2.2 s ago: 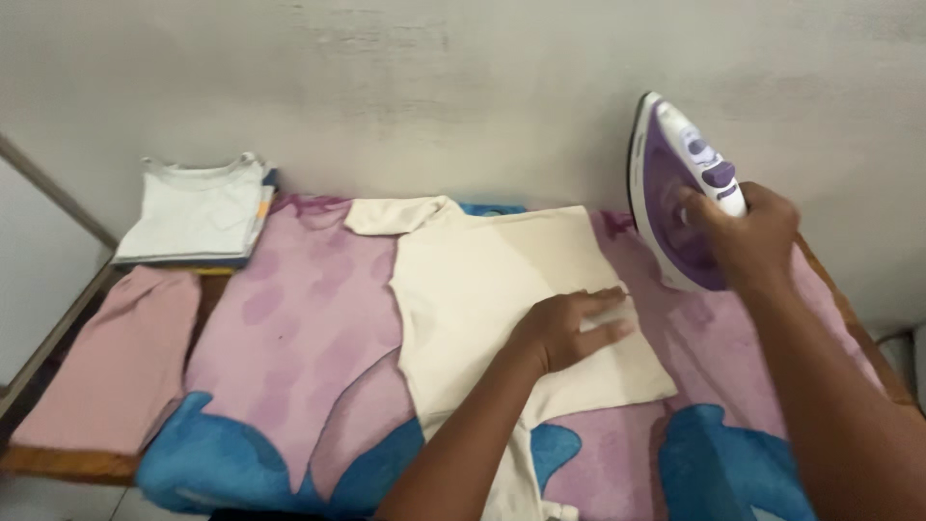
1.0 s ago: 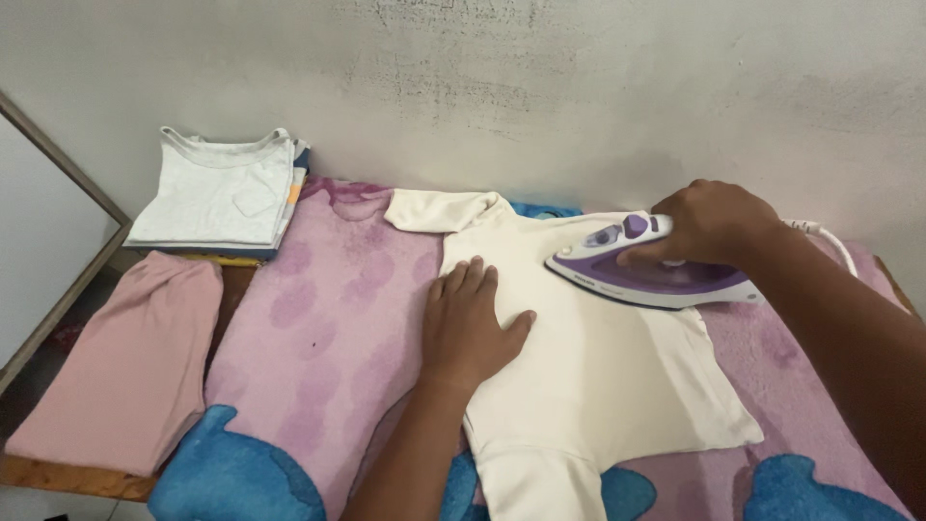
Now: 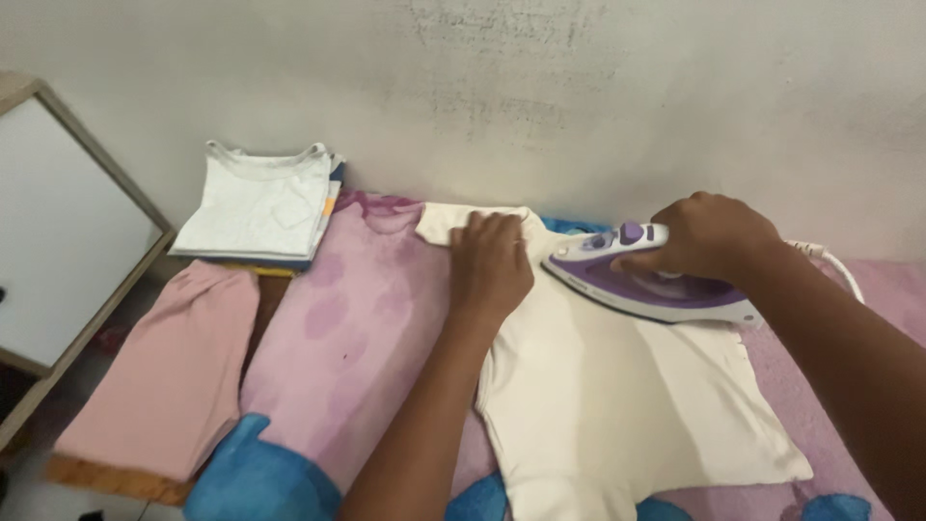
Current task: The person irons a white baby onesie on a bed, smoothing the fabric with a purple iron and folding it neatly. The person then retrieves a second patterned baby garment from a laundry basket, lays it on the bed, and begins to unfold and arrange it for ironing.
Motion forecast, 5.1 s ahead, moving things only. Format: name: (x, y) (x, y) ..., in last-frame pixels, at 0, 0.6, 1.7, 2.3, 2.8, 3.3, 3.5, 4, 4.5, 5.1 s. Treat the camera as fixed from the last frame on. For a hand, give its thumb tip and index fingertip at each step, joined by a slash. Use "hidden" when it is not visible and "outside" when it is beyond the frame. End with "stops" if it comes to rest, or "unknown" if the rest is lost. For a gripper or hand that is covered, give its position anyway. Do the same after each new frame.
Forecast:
purple and white iron: (651, 282) (678, 266) (646, 269) (587, 264) (572, 262) (580, 274) (577, 286) (693, 275) (707, 272) (706, 266)
cream long-sleeved baby top: (615, 376) (602, 348) (599, 365) (613, 346) stops
left hand: (523, 247)/(520, 231) (531, 215)/(521, 217) (484, 267)/(465, 277) (467, 274)/(447, 235) (477, 288)/(452, 236) (466, 288)/(461, 243) (463, 287)/(462, 254) (486, 291)/(484, 281) (595, 333)/(554, 265) (596, 331)/(554, 264)
right hand: (617, 270)/(672, 259) (645, 252)/(691, 250) (607, 248)/(675, 250) (549, 251)/(609, 241) (534, 249)/(587, 231) (556, 278)/(596, 238) (567, 294)/(588, 247) (661, 266)/(710, 254) (676, 264)/(716, 248) (675, 252)/(716, 244)

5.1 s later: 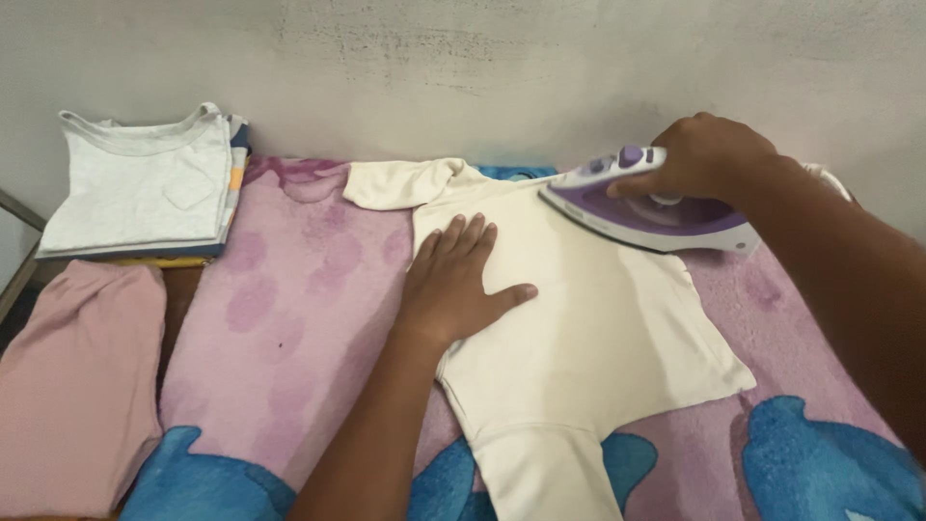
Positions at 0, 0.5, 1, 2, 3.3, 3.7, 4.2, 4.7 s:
purple and white iron: (650, 210) (674, 215) (650, 305) (604, 354) (728, 333) (666, 355) (606, 361) (632, 345)
left hand: (535, 293)/(489, 224) (521, 284)/(491, 225) (485, 348)/(465, 266) (473, 422)/(437, 264) (472, 428)/(470, 286) (475, 412)/(462, 281) (469, 419)/(453, 276) (470, 389)/(439, 266)
right hand: (616, 199)/(660, 185) (626, 192)/(688, 181) (604, 294)/(658, 260) (558, 356)/(602, 290) (685, 327)/(738, 298) (627, 357)/(669, 301) (579, 366)/(604, 289) (592, 345)/(639, 283)

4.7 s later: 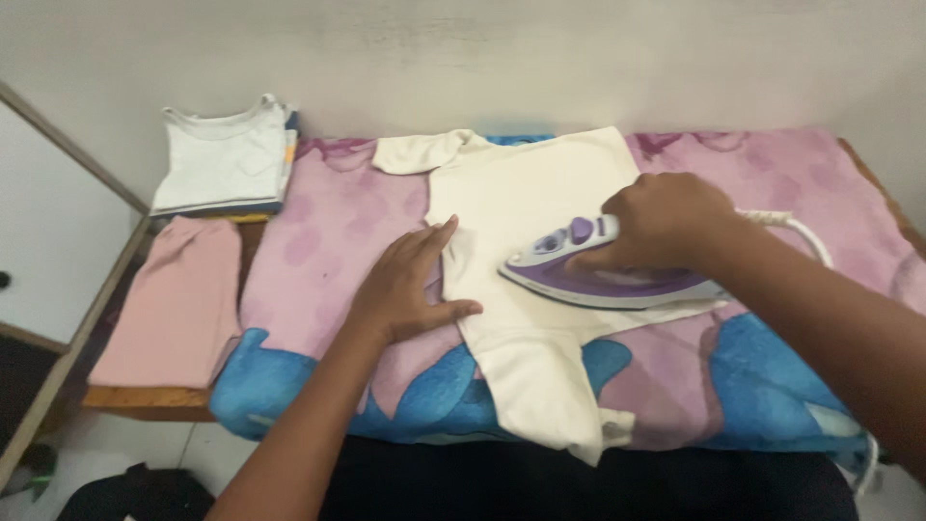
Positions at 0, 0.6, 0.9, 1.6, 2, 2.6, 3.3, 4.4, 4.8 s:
purple and white iron: (608, 274) (611, 236) (643, 187) (697, 186) (735, 213) (752, 88) (754, 130) stops
left hand: (477, 316)/(453, 217) (472, 320)/(449, 219) (472, 318)/(466, 237) (495, 272)/(467, 243) (644, 217)/(597, 178) (672, 218)/(612, 171) (622, 228)/(604, 188) (447, 152)/(435, 159) (445, 174)/(432, 174)
right hand: (575, 275)/(620, 229) (566, 228)/(628, 203) (600, 166)/(662, 154) (658, 160)/(721, 155) (703, 175)/(763, 182) (765, 89)/(784, 95) (743, 175)/(801, 155) (586, 154)/(585, 143) (618, 172)/(614, 163)

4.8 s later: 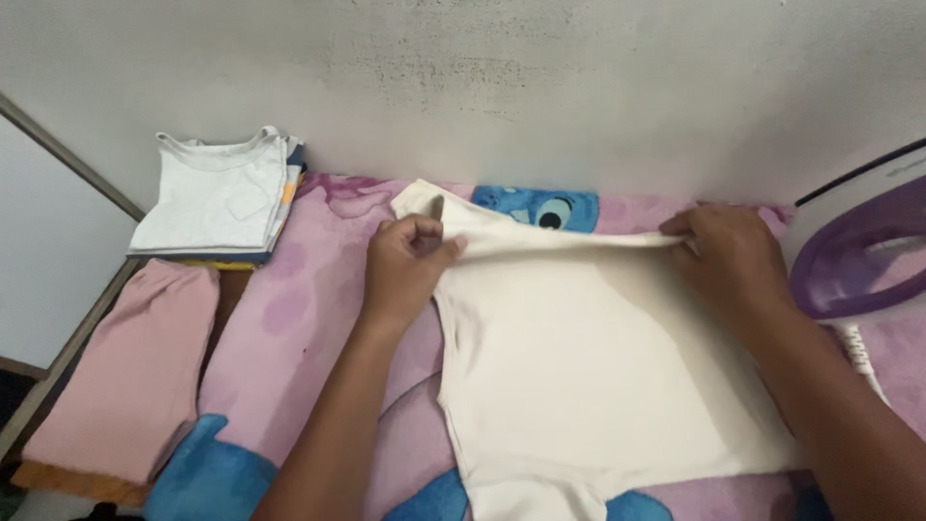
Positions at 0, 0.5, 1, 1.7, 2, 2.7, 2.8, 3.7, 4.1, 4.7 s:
cream long-sleeved baby top: (579, 362) (591, 365) (606, 369) (598, 381) (603, 383) (609, 407) (612, 418) (642, 417) (632, 400) (598, 366)
left hand: (462, 244)/(446, 241) (448, 220)/(420, 247) (490, 249)/(480, 245) (445, 324)/(474, 307) (456, 333)/(473, 288) (480, 350)/(446, 271) (486, 361)/(436, 276) (468, 336)/(496, 298) (467, 352)/(507, 321) (508, 260)/(500, 250)
right hand: (674, 249)/(669, 238) (682, 278)/(656, 245) (673, 280)/(649, 255) (676, 289)/(659, 263) (678, 293)/(659, 261) (606, 480)/(601, 441) (607, 486)/(597, 466) (631, 458)/(608, 412) (578, 509)/(571, 485) (672, 254)/(701, 239)

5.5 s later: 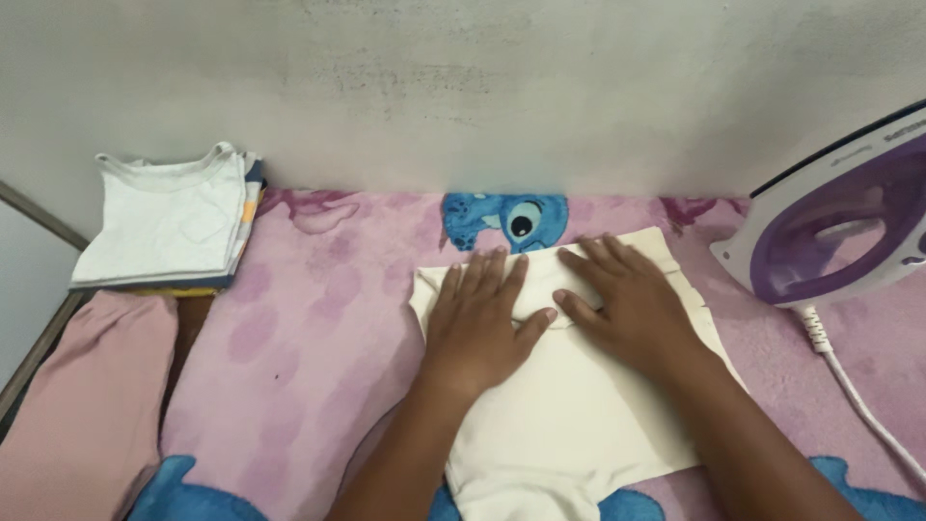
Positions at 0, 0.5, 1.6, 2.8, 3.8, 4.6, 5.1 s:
purple and white iron: (839, 220) (839, 220) (858, 201) (566, 328) (621, 337) (685, 312) (774, 321)
left hand: (549, 312)/(520, 256) (545, 328)/(487, 246) (620, 312)/(575, 257) (411, 294)/(409, 284) (460, 308)/(461, 293) (516, 331)/(519, 312) (547, 305)/(527, 305)
right hand: (561, 301)/(565, 254) (560, 309)/(578, 248) (817, 252)/(893, 232) (518, 302)/(557, 265) (568, 285)/(622, 267) (629, 259)/(687, 250) (698, 257)/(754, 250)

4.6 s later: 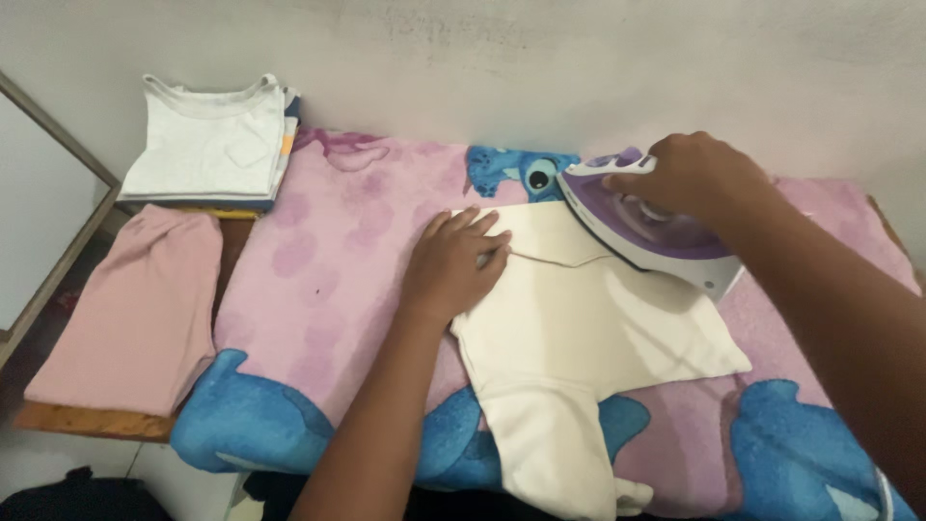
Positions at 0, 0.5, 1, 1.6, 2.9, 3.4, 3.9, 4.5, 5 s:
purple and white iron: (648, 226) (726, 234) (738, 225) (783, 243) (868, 154) stops
cream long-sleeved baby top: (579, 311) (579, 311) (579, 311) (579, 311) (579, 311) (579, 311) (581, 289) (561, 261) (559, 258)
left hand: (505, 250)/(509, 236) (534, 232)/(517, 234) (607, 223)/(594, 187) (647, 221)/(622, 183) (583, 335)/(598, 290) (445, 397)/(513, 379) (501, 393)/(519, 377) (455, 290)/(458, 278) (455, 290)/(462, 278)
right hand: (608, 189)/(660, 188) (668, 192)/(718, 192) (675, 176)/(722, 185) (713, 199)/(766, 208) (731, 276)/(754, 251) (720, 351)/(706, 328) (726, 357)/(717, 340) (687, 268)/(686, 237) (674, 280)/(688, 231)

